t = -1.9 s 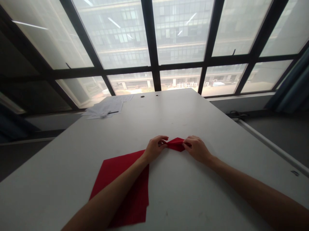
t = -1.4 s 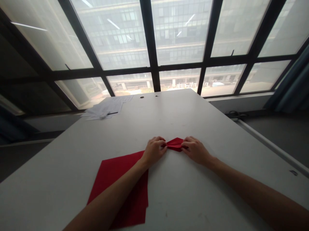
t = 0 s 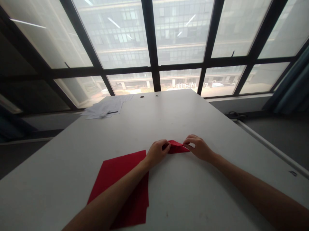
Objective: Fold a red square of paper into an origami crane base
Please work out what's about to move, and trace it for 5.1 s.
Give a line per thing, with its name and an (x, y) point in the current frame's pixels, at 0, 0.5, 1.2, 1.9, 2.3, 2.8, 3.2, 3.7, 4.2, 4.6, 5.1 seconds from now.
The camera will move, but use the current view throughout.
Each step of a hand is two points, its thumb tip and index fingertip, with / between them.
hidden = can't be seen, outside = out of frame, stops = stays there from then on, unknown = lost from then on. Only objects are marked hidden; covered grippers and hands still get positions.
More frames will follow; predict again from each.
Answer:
folded red origami paper: (177, 147) (178, 143) (178, 140) (177, 140) (173, 142) (175, 146) (175, 146) stops
left hand: (170, 146)/(170, 148) (174, 153)/(177, 149) (165, 141)/(166, 136) (163, 141)/(166, 141) (172, 149)/(175, 147) (173, 149)/(175, 152) (173, 148)/(173, 149) (174, 148)/(174, 149) (173, 148)/(174, 148) (172, 146)/(173, 149) (174, 148)/(171, 152)
right hand: (185, 144)/(184, 147) (191, 140)/(188, 141) (194, 138)/(190, 138) (194, 139)/(190, 139) (186, 146)/(182, 147) (185, 147)/(184, 150) stops

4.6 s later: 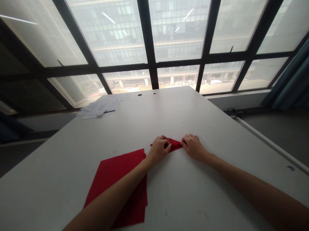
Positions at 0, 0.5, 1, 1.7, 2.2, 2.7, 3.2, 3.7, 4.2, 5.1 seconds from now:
left hand: (171, 144)/(171, 147) (173, 146)/(169, 150) (173, 145)/(170, 150) (172, 145)/(170, 150) (171, 145)/(168, 149) (168, 145)/(166, 145) (167, 148)/(178, 149) (168, 151)/(178, 149) (168, 151)/(178, 150) (181, 163)/(180, 145)
right hand: (182, 142)/(183, 145) (182, 144)/(183, 147) (184, 144)/(185, 146) (184, 144)/(185, 146) (183, 144)/(185, 147) (183, 144)/(184, 147) (183, 144)/(184, 146) (188, 142)/(182, 138) (185, 156)/(184, 146) (180, 160)/(176, 146)

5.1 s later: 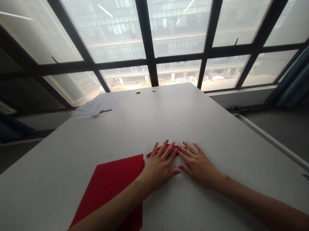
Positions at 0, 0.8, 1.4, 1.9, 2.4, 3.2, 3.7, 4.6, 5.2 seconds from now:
folded red origami paper: (167, 150) (168, 152) (173, 151) (173, 153) (175, 153) (175, 156) (176, 155) (182, 155) (182, 156)
left hand: (180, 169)/(179, 149) (169, 168)/(165, 146) (171, 146)/(175, 142) (172, 149)/(175, 146) (172, 149)/(176, 146) (172, 148)/(176, 151) (174, 152)/(176, 156) (180, 157)/(184, 156) (180, 157)/(183, 157)
right hand: (180, 165)/(175, 150) (181, 161)/(175, 149) (182, 160)/(176, 150) (185, 161)/(177, 151) (186, 148)/(182, 147) (186, 149)/(185, 152) (188, 151)/(187, 155) (196, 150)/(191, 150) (192, 161)/(190, 151)

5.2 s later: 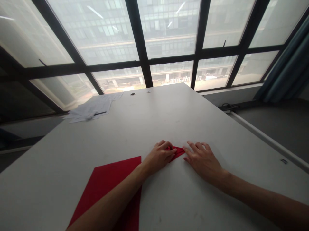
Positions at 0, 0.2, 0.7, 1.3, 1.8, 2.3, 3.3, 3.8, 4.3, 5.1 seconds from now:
folded red origami paper: (177, 152) (177, 152) (177, 152) (174, 153) (174, 153) (168, 154) stops
left hand: (175, 153)/(178, 153) (175, 153)/(178, 153) (175, 154)/(177, 154) (174, 154)/(178, 154) (176, 163)/(177, 148) (164, 149)/(168, 149) (175, 167)/(171, 147) (168, 160)/(161, 145) (179, 171)/(172, 149) (163, 149)/(165, 147)
right hand: (186, 156)/(184, 147) (189, 156)/(187, 148) (179, 160)/(181, 146) (176, 165)/(175, 146) (174, 166)/(174, 148) (175, 166)/(174, 148) (176, 165)/(174, 148) (176, 165)/(174, 149) (178, 165)/(174, 149) (176, 165)/(175, 145)

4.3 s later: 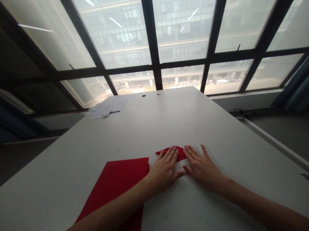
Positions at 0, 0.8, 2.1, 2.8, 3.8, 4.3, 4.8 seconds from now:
folded red origami paper: (178, 153) (176, 154) (182, 162) (186, 149) (183, 151) stops
left hand: (186, 173)/(180, 150) (171, 150)/(173, 148) (176, 157)/(179, 155) (173, 144)/(172, 138) (174, 146)/(174, 148) stops
right hand: (185, 166)/(182, 150) (183, 166)/(183, 147) (192, 158)/(188, 158) (193, 153)/(194, 148) (192, 156)/(190, 149) (192, 154)/(192, 151) (192, 155)/(191, 151)

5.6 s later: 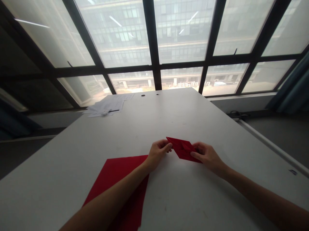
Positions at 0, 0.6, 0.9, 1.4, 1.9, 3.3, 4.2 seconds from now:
folded red origami paper: (183, 149) (183, 150) (184, 154) (179, 162) (180, 158) (183, 161) (188, 145)
left hand: (173, 144)/(173, 145) (174, 146)/(174, 148) (171, 141)/(168, 133) (181, 155)/(183, 150) (180, 153)/(181, 154) (186, 166)/(186, 157) (176, 146)/(179, 144)
right hand: (190, 153)/(189, 149) (190, 152)/(191, 150) (191, 151)/(191, 148) (189, 154)/(189, 147) (189, 155)/(188, 144) (189, 147)/(189, 154) (203, 135)/(202, 143)

